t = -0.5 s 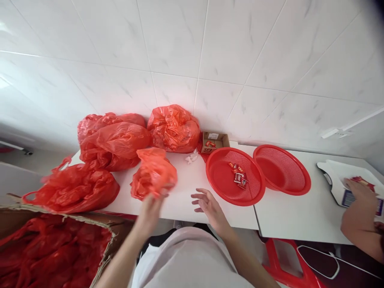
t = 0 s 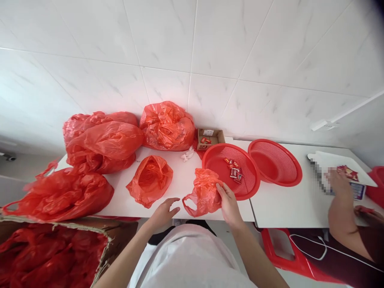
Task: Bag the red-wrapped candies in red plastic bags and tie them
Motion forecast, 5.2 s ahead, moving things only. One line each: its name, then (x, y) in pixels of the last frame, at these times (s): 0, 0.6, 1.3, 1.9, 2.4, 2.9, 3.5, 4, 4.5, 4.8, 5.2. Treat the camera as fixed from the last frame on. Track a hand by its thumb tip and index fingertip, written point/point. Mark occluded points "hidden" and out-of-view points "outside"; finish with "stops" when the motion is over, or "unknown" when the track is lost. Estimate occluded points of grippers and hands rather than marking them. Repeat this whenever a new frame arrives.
small red plastic bag: (204, 192) (196, 189) (187, 196) (197, 205) (202, 200) (204, 200) (197, 198) stops
handful of red-wrapped candies: (235, 174) (235, 174) (235, 174) (235, 174) (236, 175) (233, 177) (206, 199) (195, 197) stops
left hand: (179, 206)/(180, 199) (177, 190)/(177, 193) (172, 190)/(172, 192) (176, 201)/(179, 198) (183, 193)/(177, 180) (185, 191)/(178, 183) (182, 192)/(175, 179) (183, 193)/(176, 179) (180, 197)/(168, 183) (178, 199)/(164, 187) (174, 204)/(166, 201)
right hand: (218, 185)/(214, 188) (217, 185)/(213, 186) (190, 204)/(185, 199) (209, 219)/(203, 214) (233, 172)/(238, 168) (229, 177)/(229, 173) (203, 199)/(202, 194) (209, 186)/(204, 186) (235, 173)/(242, 165) (230, 168)/(233, 165) (234, 169)/(231, 169)

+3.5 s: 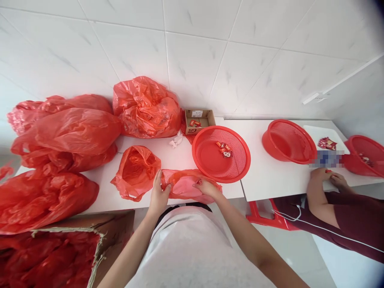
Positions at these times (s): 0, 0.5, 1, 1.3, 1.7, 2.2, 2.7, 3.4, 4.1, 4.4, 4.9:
small red plastic bag: (187, 186) (187, 187) (187, 187) (187, 188) (185, 188) (187, 186) (191, 186) (193, 178) (194, 180) (194, 180) (188, 184)
handful of red-wrapped candies: (197, 184) (186, 183) (186, 183) (186, 183) (186, 183) (186, 183) (186, 183) (186, 183) (186, 183) (186, 183) hidden
handful of red-wrapped candies: (227, 153) (227, 153) (227, 153) (224, 150) (224, 159) (199, 186) (196, 183) (196, 183) (196, 183) (196, 183) hidden
red-wrapped candies: hidden hidden hidden hidden (223, 146) (223, 146) (223, 146) (219, 146) (216, 148) (207, 160) (196, 180)
left hand: (169, 183)/(162, 170) (171, 183)/(163, 170) (169, 187)/(154, 175) (166, 189)/(151, 179) (163, 195)/(155, 193) (168, 190)/(170, 191) (170, 189)/(172, 186) (178, 179)/(176, 179) (178, 182)/(175, 182) (177, 179)/(169, 172) (174, 185)/(162, 174)
right hand: (193, 185)/(192, 180) (198, 173)/(193, 173) (225, 155)/(232, 146) (219, 150)/(223, 147) (223, 152)/(221, 152) (195, 180)/(192, 179) (217, 171)/(211, 171) (219, 147)/(220, 144) (213, 151)/(211, 148) (206, 166)/(203, 164) (194, 176)/(191, 174)

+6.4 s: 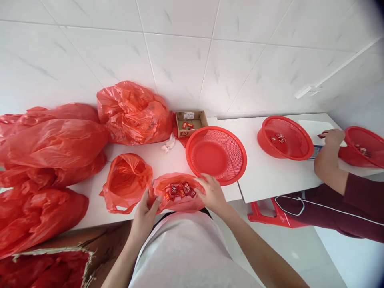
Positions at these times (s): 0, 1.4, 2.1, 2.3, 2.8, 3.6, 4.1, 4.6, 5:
small red plastic bag: (178, 193) (171, 213) (172, 211) (169, 212) (163, 186) (164, 211) (166, 205) (159, 203) (160, 225)
left hand: (160, 196)/(153, 182) (172, 199)/(169, 214) (155, 205)/(167, 195) (155, 208)/(170, 191) (141, 224)/(153, 220) (174, 211)/(161, 193) (171, 207)/(169, 202) (146, 187)/(152, 196) (166, 204)/(161, 218)
right hand: (196, 189)/(194, 180) (180, 204)/(175, 205) (169, 201)/(159, 199) (169, 201)/(170, 206) (187, 159)/(191, 165) (149, 191)/(151, 198) (163, 164)/(155, 171) (160, 165)/(162, 158) (129, 176)/(134, 170)

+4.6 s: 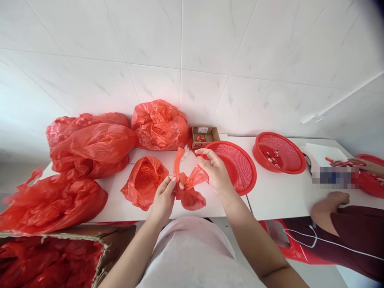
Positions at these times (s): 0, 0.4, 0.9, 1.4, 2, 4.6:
red plastic colander basket: (230, 167) (230, 167) (230, 167) (230, 167) (230, 167) (232, 158)
small red plastic bag: (190, 190) (189, 210) (174, 187) (182, 201) (176, 205) hidden
left hand: (178, 178)/(180, 187) (192, 194)/(186, 207) (181, 189)/(183, 186) (178, 193)/(177, 191) (175, 188)/(178, 187) (212, 175)/(201, 170)
right hand: (197, 158)/(195, 155) (170, 166)/(171, 163) (187, 184)/(184, 181) (184, 192)/(182, 192) (181, 189)/(177, 188) unknown

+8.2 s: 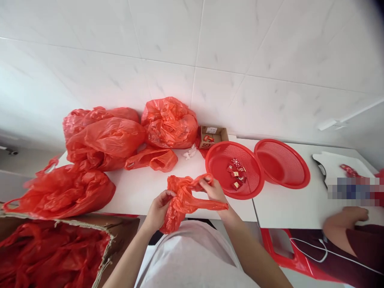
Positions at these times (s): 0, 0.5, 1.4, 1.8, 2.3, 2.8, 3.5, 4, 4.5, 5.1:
small red plastic bag: (182, 202) (201, 193) (197, 198) (192, 198) (205, 204) (206, 199) (213, 209) (208, 206) (204, 201) (204, 195)
handful of red-wrapped candies: (236, 182) (236, 182) (236, 182) (236, 182) (238, 175) (235, 174) (226, 182) (208, 192) (205, 190) (202, 188)
left hand: (176, 199)/(173, 197) (192, 202)/(193, 197) (178, 192)/(178, 195) (168, 197)/(175, 196) (179, 198)/(185, 182) (188, 197)/(187, 178) (187, 205)/(191, 186) (186, 202)/(188, 181) (179, 203)/(184, 181) (188, 199)/(177, 184)
right hand: (200, 178)/(199, 181) (209, 181)/(209, 177) (227, 188)/(227, 182) (207, 210)/(201, 204) (230, 186)/(234, 174) (234, 176)/(236, 171) (221, 186)/(225, 179) (204, 190)/(205, 189) unknown

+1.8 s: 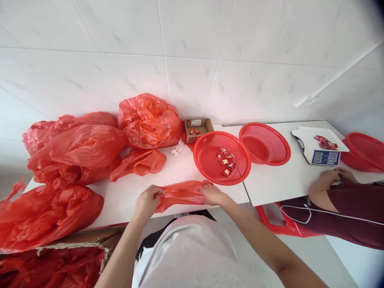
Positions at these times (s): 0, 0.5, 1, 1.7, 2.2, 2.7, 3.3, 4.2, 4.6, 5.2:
small red plastic bag: (182, 194) (196, 198) (195, 193) (205, 201) (199, 199) (195, 195) (194, 189) (198, 188) (198, 188) (195, 190)
handful of red-wrapped candies: (227, 169) (225, 163) (223, 163) (216, 172) (197, 186) (194, 185) stops
handful of red-wrapped candies: hidden hidden hidden (230, 163) (230, 163) (230, 163) (227, 164) (207, 158) (207, 160) (185, 192)
left hand: (157, 199)/(165, 196) (168, 198)/(174, 181) (176, 196)/(174, 176) (178, 202)/(180, 184) (177, 200)/(177, 178) (170, 202)/(173, 180) (178, 196)/(166, 184) (177, 189)/(175, 190) (175, 188)/(173, 194) (171, 185)/(171, 191)
right hand: (199, 203)/(193, 198) (220, 175)/(222, 163) (223, 165)/(224, 159) (212, 176)/(215, 169) (193, 185)/(194, 184) unknown

